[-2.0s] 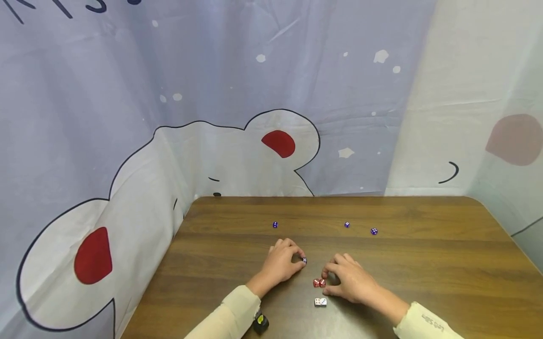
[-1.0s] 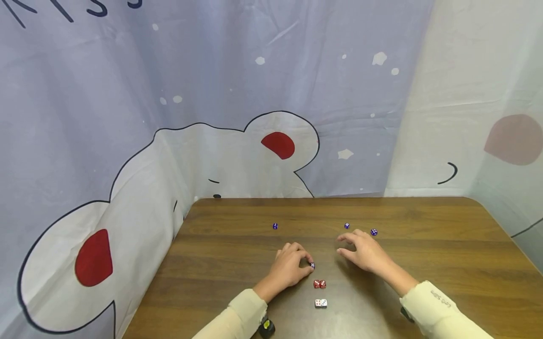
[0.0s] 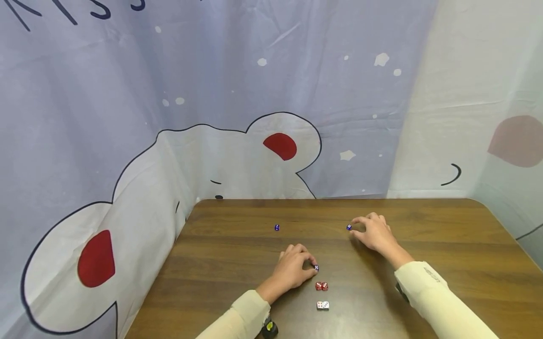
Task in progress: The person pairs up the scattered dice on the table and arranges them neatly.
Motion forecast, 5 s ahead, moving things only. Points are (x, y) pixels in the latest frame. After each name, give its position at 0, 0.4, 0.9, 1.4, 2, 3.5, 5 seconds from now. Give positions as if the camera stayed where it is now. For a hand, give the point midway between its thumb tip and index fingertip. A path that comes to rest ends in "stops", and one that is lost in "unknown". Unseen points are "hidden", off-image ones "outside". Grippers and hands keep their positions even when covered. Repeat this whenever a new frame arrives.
blue die: (349, 227) (349, 227) (349, 226) (346, 230) (341, 236) (337, 254) (326, 266)
right hand: (347, 225) (345, 227) (344, 227) (342, 230) (337, 237) (334, 255) (323, 267)

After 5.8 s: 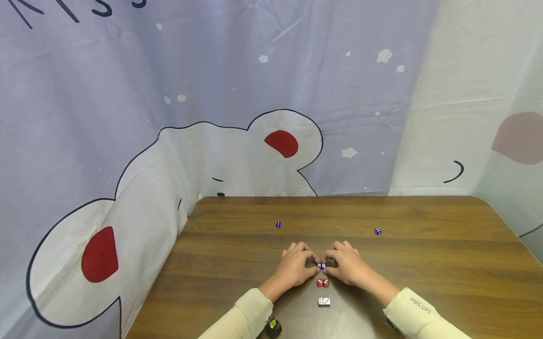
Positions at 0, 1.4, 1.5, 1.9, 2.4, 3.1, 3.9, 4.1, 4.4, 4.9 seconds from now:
blue die: (278, 224) (278, 224) (278, 224) (278, 225) (278, 224) (284, 228) (296, 236) (298, 239) (301, 241) (308, 246)
left hand: (315, 265) (287, 226) (284, 224) (278, 222) (277, 223) (282, 228) (294, 237) (296, 238) (299, 241) (306, 247)

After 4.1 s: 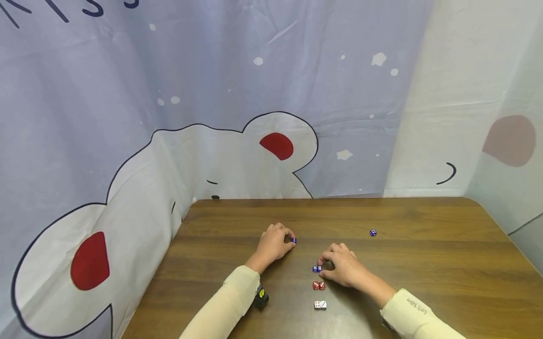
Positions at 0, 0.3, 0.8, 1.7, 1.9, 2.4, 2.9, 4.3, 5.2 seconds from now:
blue die: (294, 241) (297, 244) (304, 249) (312, 252) stops
blue die: (372, 233) (372, 233) (372, 233) (372, 233) (372, 233) (372, 233) (374, 233) (352, 243) (332, 252)
left hand: (292, 240) (295, 244) (302, 249) (310, 253) stops
right hand: (317, 269) (317, 269) (318, 267) (342, 236) (348, 231) (362, 228) (369, 233) (348, 244) (329, 253)

